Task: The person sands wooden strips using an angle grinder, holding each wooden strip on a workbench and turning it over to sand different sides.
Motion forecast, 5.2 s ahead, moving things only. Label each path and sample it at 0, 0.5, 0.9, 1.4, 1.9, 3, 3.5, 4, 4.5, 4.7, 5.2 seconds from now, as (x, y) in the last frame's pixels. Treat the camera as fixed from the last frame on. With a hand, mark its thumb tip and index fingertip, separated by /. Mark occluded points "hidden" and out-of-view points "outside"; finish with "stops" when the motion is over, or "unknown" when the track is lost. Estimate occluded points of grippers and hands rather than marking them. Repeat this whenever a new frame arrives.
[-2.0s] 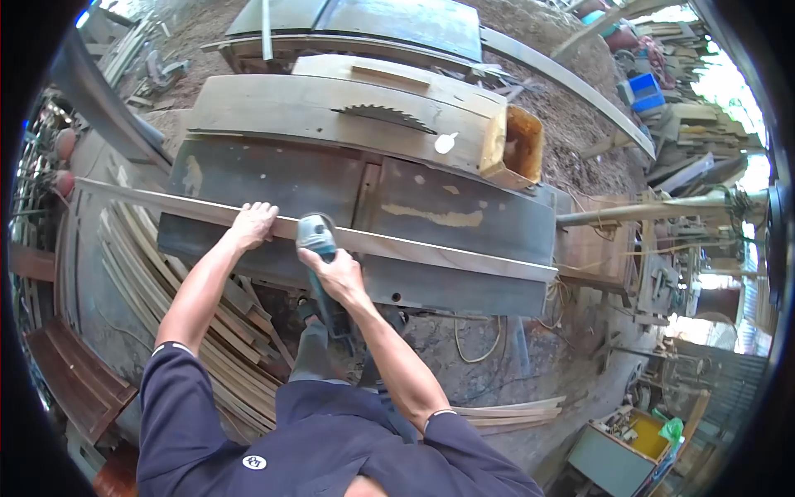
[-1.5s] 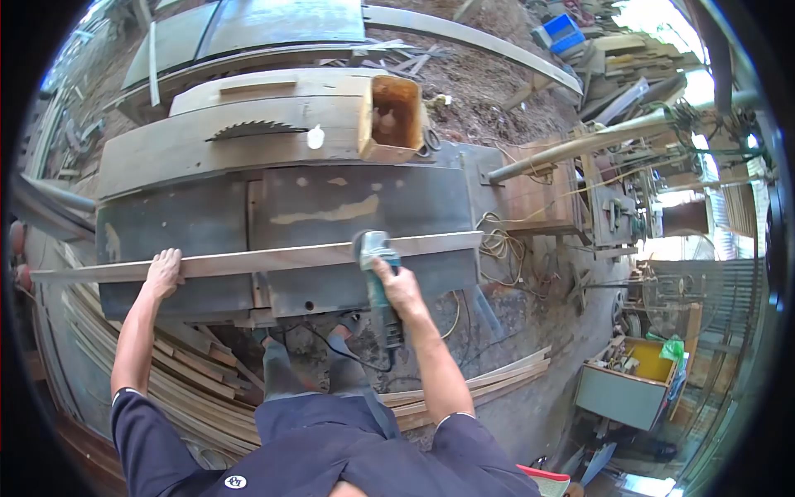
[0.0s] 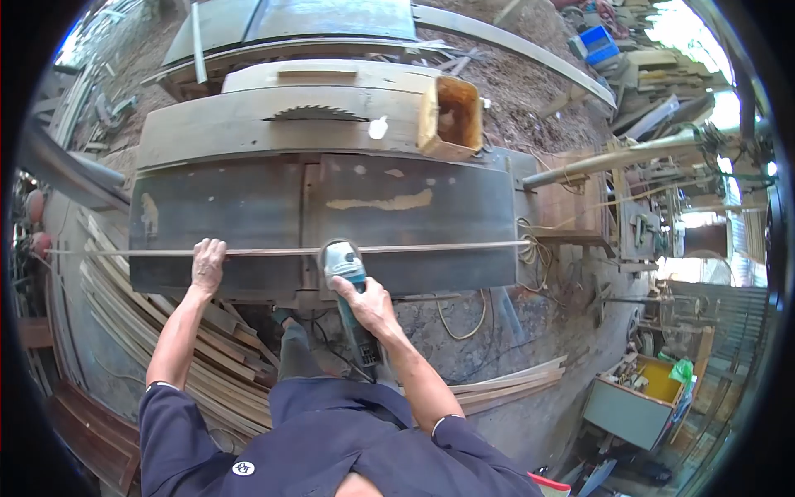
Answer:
teal and silver angle grinder: (350, 296) (523, 278) (465, 296) (276, 297) (436, 286) (289, 295) (383, 287) (508, 279) (362, 280) (278, 277) (441, 283)
long thin wooden strip: (273, 252) (298, 253) (277, 247) (247, 254) (294, 253) (255, 259) (286, 255) (290, 255) (253, 254) (250, 253) (296, 253)
left hand: (222, 254)/(222, 252) (219, 255)/(221, 252) (222, 255)/(225, 247) (222, 268)/(225, 249) (217, 266)/(224, 246) (214, 274)/(221, 249) (199, 268)/(205, 243) (205, 257)/(204, 241) (197, 266)/(197, 241) (190, 268)/(195, 241) (215, 267)/(212, 238)
right hand: (337, 279)/(356, 287) (547, 255)/(526, 265) (485, 279)/(467, 279) (257, 286)/(281, 290) (438, 268)/(436, 280) (274, 285)/(295, 289) (378, 280)/(390, 281) (530, 257)/(512, 264) (356, 260)/(367, 262) (261, 264)/(286, 266) (444, 265)/(442, 269)

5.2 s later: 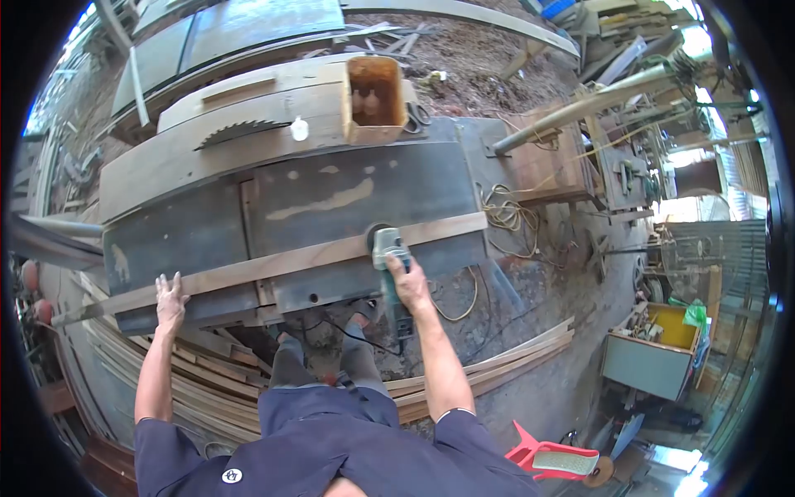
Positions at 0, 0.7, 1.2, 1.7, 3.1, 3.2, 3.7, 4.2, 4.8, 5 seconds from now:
teal and silver angle grinder: (393, 276) (401, 264) (471, 254) (342, 283) (431, 264) (467, 256) (381, 282) (229, 322) (486, 268) (484, 271)
long thin wooden strip: (256, 270) (263, 268) (261, 268) (216, 279) (245, 274) (248, 273) (230, 278) (208, 288) (252, 276) (247, 279)
left hand: (184, 299)/(176, 272) (180, 300)/(172, 272) (182, 300)/(174, 273) (173, 302)/(164, 279) (171, 303)/(167, 284) (172, 303)/(167, 283) (173, 301)/(167, 287) (168, 297)/(167, 297) stops
right hand: (389, 257)/(394, 260) (396, 249)/(402, 248) (489, 229)/(472, 241) (334, 266)/(341, 266) (438, 237)/(431, 251) (482, 228)/(467, 245) (379, 257)/(380, 266) (205, 313)/(236, 308) (508, 238)/(488, 250) (507, 240)/(483, 254)

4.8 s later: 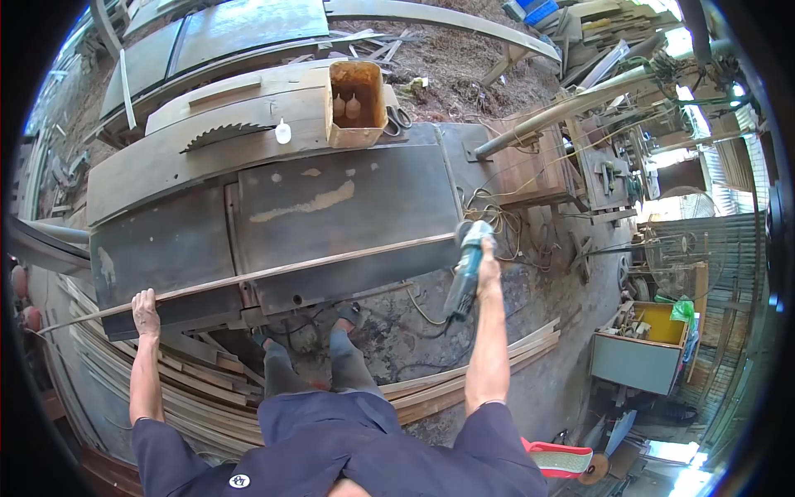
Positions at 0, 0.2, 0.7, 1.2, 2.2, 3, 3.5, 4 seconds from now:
teal and silver angle grinder: (467, 267) (465, 270) (218, 322) (314, 327) (419, 386) (467, 395) (476, 395) (457, 391)
long thin wooden strip: (236, 280) (231, 282) (193, 292) (228, 291) (274, 308) outside (222, 390) (283, 277)
left hand: (150, 301)/(151, 293) (151, 302)/(152, 296) (154, 305)/(154, 302) (158, 310)/(154, 301) (192, 339)/(185, 341) unknown
right hand: (488, 237)/(469, 249) (487, 239)/(464, 253) (198, 311)/(225, 310) (303, 308)/(322, 311) (456, 375)/(428, 366) (484, 384)/(479, 381) (490, 388)/(488, 380) (479, 384)/(467, 367)

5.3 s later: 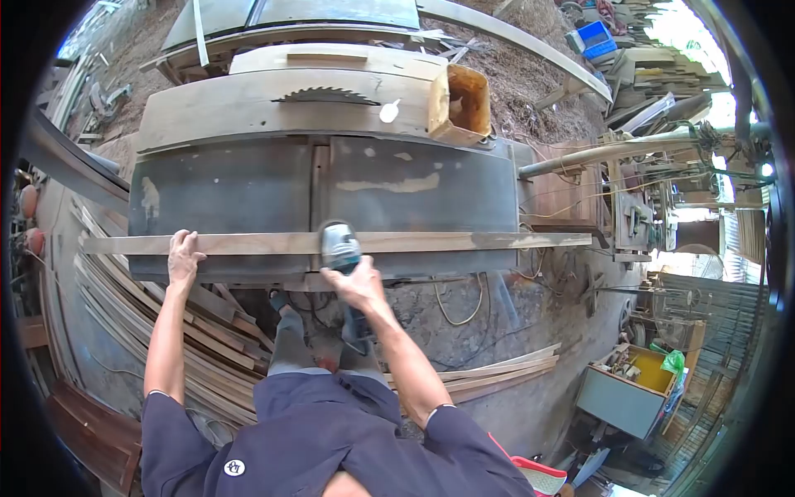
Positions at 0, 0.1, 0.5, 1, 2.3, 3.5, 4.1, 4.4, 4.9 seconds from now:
teal and silver angle grinder: (345, 273) (399, 274) (489, 267) (318, 273) (466, 266) (500, 268) (293, 275) (275, 277) (464, 274)
long thin wooden strip: (311, 244) (323, 243) (323, 242) (284, 241) (352, 240) (342, 238) (274, 240) (303, 239) (310, 239)
left hand: (199, 256)/(193, 234) (198, 255)/(194, 233) (194, 250)/(193, 235) (194, 255)/(185, 231) (185, 243)/(186, 239) (187, 255)/(185, 233) (178, 250)/(182, 227) (199, 250)/(182, 228) unknown
right hand: (326, 273)/(360, 265) (382, 270)/(408, 266) (484, 254)/(482, 260) (302, 273)/(323, 267) (455, 260)/(462, 262) (495, 256)/(495, 263) (277, 277)/(294, 271) (261, 282)/(289, 268) (454, 267)/(461, 271)

